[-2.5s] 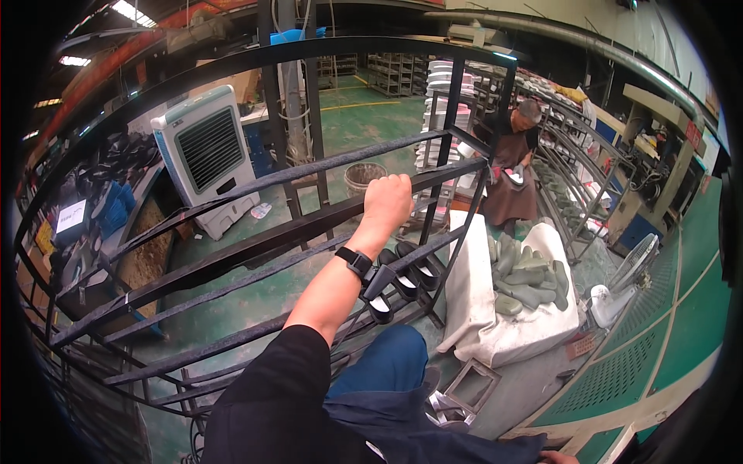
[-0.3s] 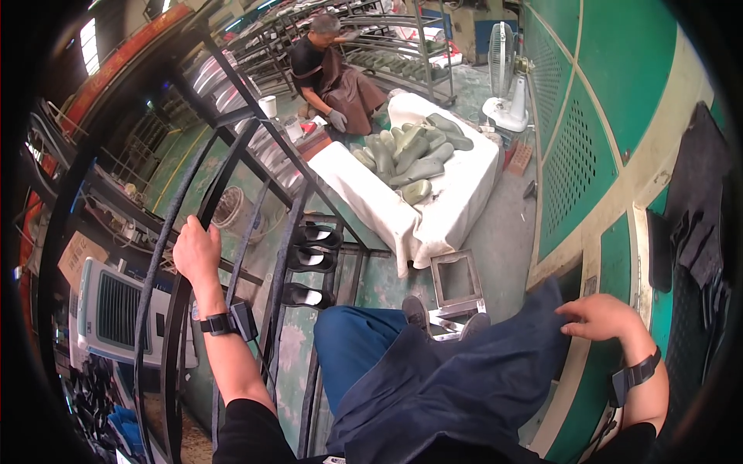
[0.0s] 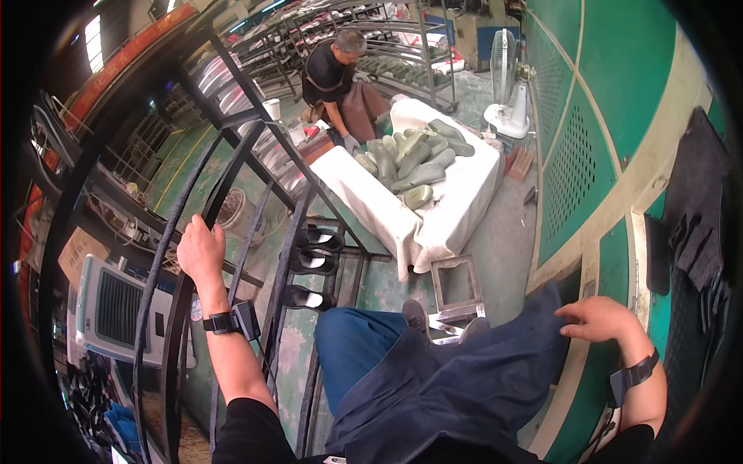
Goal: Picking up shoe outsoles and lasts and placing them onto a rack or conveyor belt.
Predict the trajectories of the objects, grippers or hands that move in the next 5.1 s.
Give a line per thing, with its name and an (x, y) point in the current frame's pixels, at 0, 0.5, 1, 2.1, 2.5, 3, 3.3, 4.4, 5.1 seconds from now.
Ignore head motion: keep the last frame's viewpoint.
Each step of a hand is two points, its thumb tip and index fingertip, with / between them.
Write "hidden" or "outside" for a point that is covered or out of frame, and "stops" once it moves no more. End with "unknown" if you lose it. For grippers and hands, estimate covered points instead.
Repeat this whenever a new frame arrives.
left hand: (214, 226)/(200, 229) (215, 226)/(201, 230) (215, 226)/(199, 223) (221, 224)/(269, 159) outside/(656, 397) outside unknown

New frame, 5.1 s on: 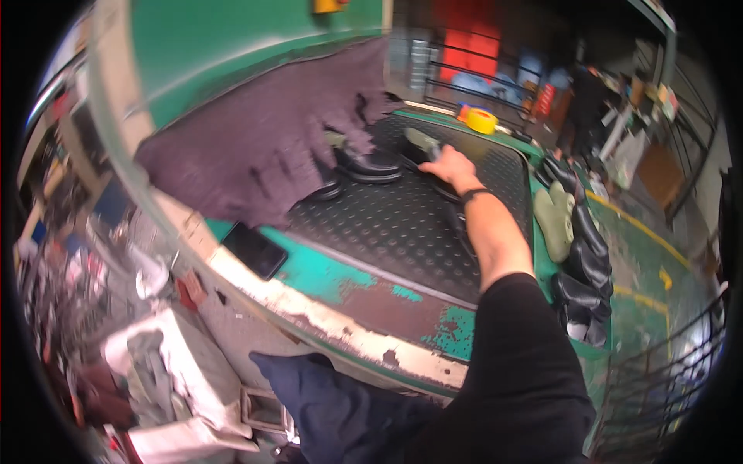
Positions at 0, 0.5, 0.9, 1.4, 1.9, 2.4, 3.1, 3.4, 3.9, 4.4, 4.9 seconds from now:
black shoe: (423, 153) (459, 168) (292, 459) outside outside outside outside outside hidden hidden hidden
green shoe last: (421, 139) hidden hidden hidden hidden hidden hidden hidden (272, 433) (160, 411) (160, 411)
left hand: outside (301, 436)/(260, 390) outside/(292, 449) (256, 459)/(264, 448) (259, 453)/(261, 442) outside/(294, 462) outside outside unknown
right hand: (424, 168)/(447, 155) (467, 185)/(407, 193) (264, 383)/(261, 397) (254, 431)/(260, 443) (264, 454)/(262, 462) (230, 426)/(235, 443) (239, 436)/(244, 447) (228, 429)/(230, 434) (268, 445)/(277, 463) (151, 432)/(156, 439) outside

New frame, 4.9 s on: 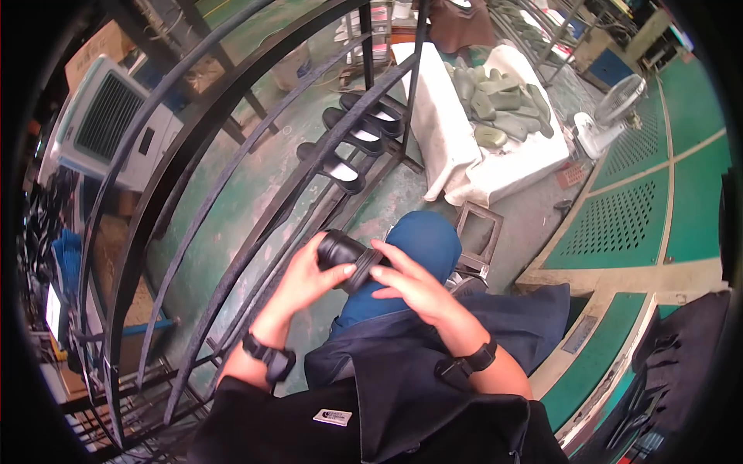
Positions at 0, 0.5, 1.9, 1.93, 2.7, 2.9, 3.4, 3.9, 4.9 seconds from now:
black shoe: (348, 260) (305, 186) (318, 184) stops
black shoe: hidden hidden (638, 440) (638, 440) (610, 437) (600, 460) (568, 366) (472, 319) (462, 307)
left hand: (355, 269)/(344, 243) (338, 220)/(324, 197) (381, 171)/(390, 171) (388, 172)/(396, 172) (498, 271)/(504, 273) (506, 304)/(515, 301) (553, 385)/(578, 333) (476, 290)/(469, 269) (490, 243)/(493, 250)
right hand: (382, 257)/(366, 245) (448, 266)/(434, 255) (657, 357)/(653, 344) (658, 369)/(656, 359) (629, 427)/(614, 443) (614, 463)/(609, 460) (622, 383)/(622, 356) (518, 277)/(506, 278) (502, 262)/(489, 257)

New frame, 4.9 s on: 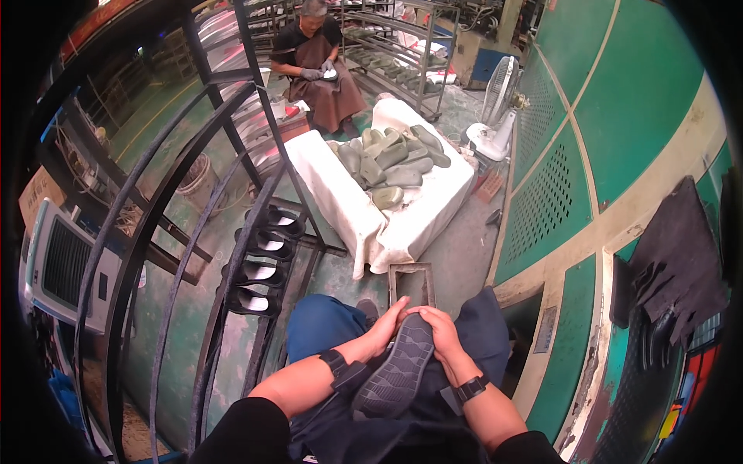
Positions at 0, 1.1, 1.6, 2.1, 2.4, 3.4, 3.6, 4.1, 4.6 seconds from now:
black shoe: (396, 367) (402, 363) (411, 365) (292, 293) (268, 345) (252, 357) (226, 332) hidden hidden
green shoe last: hidden hidden hidden (415, 309) (419, 258) hidden hidden hidden hidden
green shoe last: hidden hidden hidden hidden hidden hidden hidden (671, 333) (668, 316)
left hand: (405, 298)/(416, 302) (391, 323)/(408, 328) (387, 370)/(398, 348) (271, 348)/(313, 308) (258, 392)/(260, 342) (276, 355)/(265, 341) (267, 346)/(259, 335) (294, 307)/(301, 300) (342, 294)/(344, 288)
right hand: (423, 310)/(409, 312) (441, 299)/(419, 301) (460, 287)/(436, 281) (445, 324)/(413, 333) (439, 254)/(417, 264) (312, 352)/(302, 348) (339, 332)/(330, 330) (497, 276)/(484, 269) (655, 325)/(658, 332)

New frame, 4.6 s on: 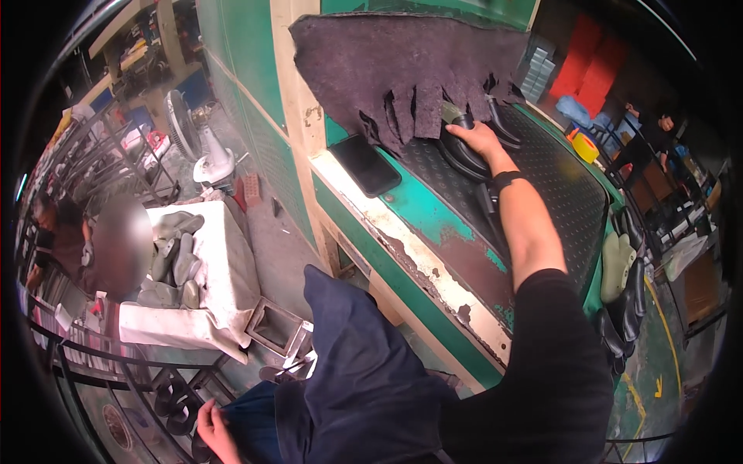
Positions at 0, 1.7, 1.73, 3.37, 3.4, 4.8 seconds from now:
black shoe: (463, 151) (305, 398) (307, 398) (273, 408) (273, 406) outside
green shoe last: (453, 114) hidden hidden hidden hidden (120, 302)
left hand: (215, 406)/(214, 400) (267, 358)/(280, 353) (267, 359)/(281, 354) (262, 393)/(279, 383) (268, 402)/(286, 392) outside
right hand: (452, 131)/(467, 129) (289, 328)/(287, 341) (290, 327)/(288, 341) (252, 333)/(246, 352) (251, 327)/(243, 347) (162, 258)/(166, 269)

